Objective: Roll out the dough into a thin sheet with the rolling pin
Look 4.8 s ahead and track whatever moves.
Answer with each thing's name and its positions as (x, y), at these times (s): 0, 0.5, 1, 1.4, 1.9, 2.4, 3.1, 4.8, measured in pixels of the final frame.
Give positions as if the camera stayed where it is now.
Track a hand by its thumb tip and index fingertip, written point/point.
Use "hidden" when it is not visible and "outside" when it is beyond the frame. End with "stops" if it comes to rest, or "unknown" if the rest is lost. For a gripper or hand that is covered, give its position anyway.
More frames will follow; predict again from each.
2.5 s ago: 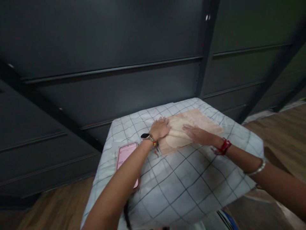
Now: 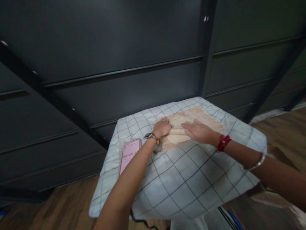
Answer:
wooden rolling pin: (178, 132) (176, 139) (176, 142) (176, 142) (174, 141) (185, 126) (184, 126) (183, 130)
left hand: (168, 127)/(168, 125) (167, 130)/(166, 125) (167, 133)/(167, 127) (166, 136)/(166, 130) (163, 140)/(161, 129) (177, 123)/(175, 121) (175, 120)/(175, 116) (179, 127)/(178, 123)
right hand: (185, 136)/(181, 131) (185, 142)/(180, 134) (188, 145)/(180, 137) (190, 145)/(181, 140) (194, 145)/(181, 142) (193, 126)/(186, 123) (191, 123)/(186, 119) (189, 125)/(182, 121)

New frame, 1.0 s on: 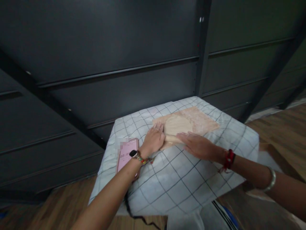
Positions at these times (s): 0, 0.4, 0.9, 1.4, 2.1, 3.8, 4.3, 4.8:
wooden rolling pin: (172, 139) (172, 140) (170, 138) (181, 124) (180, 123) (180, 127) (183, 134) (181, 130)
left hand: (164, 131)/(163, 125) (163, 133)/(163, 128) (159, 138)/(158, 127) (174, 121)/(171, 119) (171, 118)/(172, 114) (175, 125)/(174, 121) (177, 128)/(176, 122) (176, 126)/(174, 121)
right hand: (184, 142)/(176, 134) (185, 142)/(177, 137) (189, 142)/(177, 139) (188, 123)/(182, 120) (187, 120)/(182, 117) (185, 122)/(179, 119) unknown

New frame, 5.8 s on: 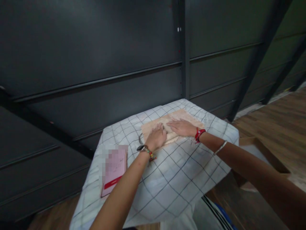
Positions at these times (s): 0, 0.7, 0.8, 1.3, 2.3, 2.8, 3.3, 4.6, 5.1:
wooden rolling pin: (172, 135) (175, 145) (173, 146) (172, 131) (174, 131) (175, 137) hidden (173, 127) (173, 130)
left hand: (166, 132)/(164, 127) (169, 144)/(166, 134) (167, 144)/(164, 135) (164, 127)/(161, 126) (165, 128)/(165, 125) (166, 129)/(166, 124) unknown
right hand: (173, 130)/(168, 127) (182, 146)/(176, 143) (183, 143)/(178, 142) (180, 130)/(175, 128) (181, 127)/(176, 124) (180, 127)/(174, 124) unknown

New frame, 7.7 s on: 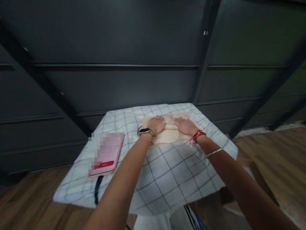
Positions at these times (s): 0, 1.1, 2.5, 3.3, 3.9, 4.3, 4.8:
wooden rolling pin: (171, 127) (170, 122) (168, 127) (170, 120) (168, 122) (170, 118) (168, 123)
left hand: (163, 122)/(163, 119) (165, 111)/(164, 108) (163, 122)/(162, 118) (164, 112)/(162, 113) (162, 116)/(161, 116) (164, 110)/(163, 113) (162, 120)/(160, 118)
right hand: (175, 123)/(173, 121) (173, 114)/(172, 114) (171, 126)/(173, 121) (172, 116)/(173, 117) (170, 120)/(171, 120) (172, 114)/(172, 115) (171, 123)/(171, 121)

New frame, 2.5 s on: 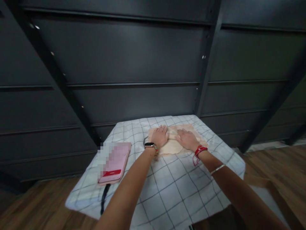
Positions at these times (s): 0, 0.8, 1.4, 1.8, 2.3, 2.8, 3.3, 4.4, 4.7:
wooden rolling pin: (173, 137) (175, 131) (173, 132) (174, 129) (172, 133) (174, 130) (174, 130) (176, 129) (173, 131)
left hand: (168, 132)/(167, 128) (169, 123)/(167, 124) (167, 127)/(166, 126) (169, 121)/(168, 123) (167, 130)/(166, 128) unknown
right hand: (175, 136)/(177, 132) (177, 126)/(178, 128) (175, 130)/(176, 131) (177, 125)/(176, 126) (175, 134)/(176, 131) (176, 125)/(175, 125) (176, 126)/(176, 128) (179, 121)/(178, 123) (176, 129)/(175, 129)

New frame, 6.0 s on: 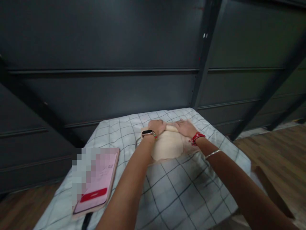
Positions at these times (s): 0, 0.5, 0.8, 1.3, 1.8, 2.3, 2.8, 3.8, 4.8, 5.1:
wooden rolling pin: (172, 128) (166, 140) (162, 140) (159, 131) (163, 137) (161, 129) (160, 130) (160, 130) (161, 126) (161, 129)
left hand: (164, 123)/(161, 126) (157, 141)/(155, 139) (150, 136)/(149, 137) (147, 122)/(147, 125) (158, 136)/(156, 136) (153, 122)/(150, 127) (154, 126)/(153, 128) (154, 127)/(151, 130) (151, 121)/(151, 125) (154, 128)/(152, 128)
right hand: (175, 126)/(174, 127) (176, 143)/(170, 137) (168, 139)/(166, 134) (164, 122)/(163, 122) (168, 134)/(167, 131) (161, 121)/(161, 120) (161, 124)/(162, 126) (162, 127)/(161, 123) unknown

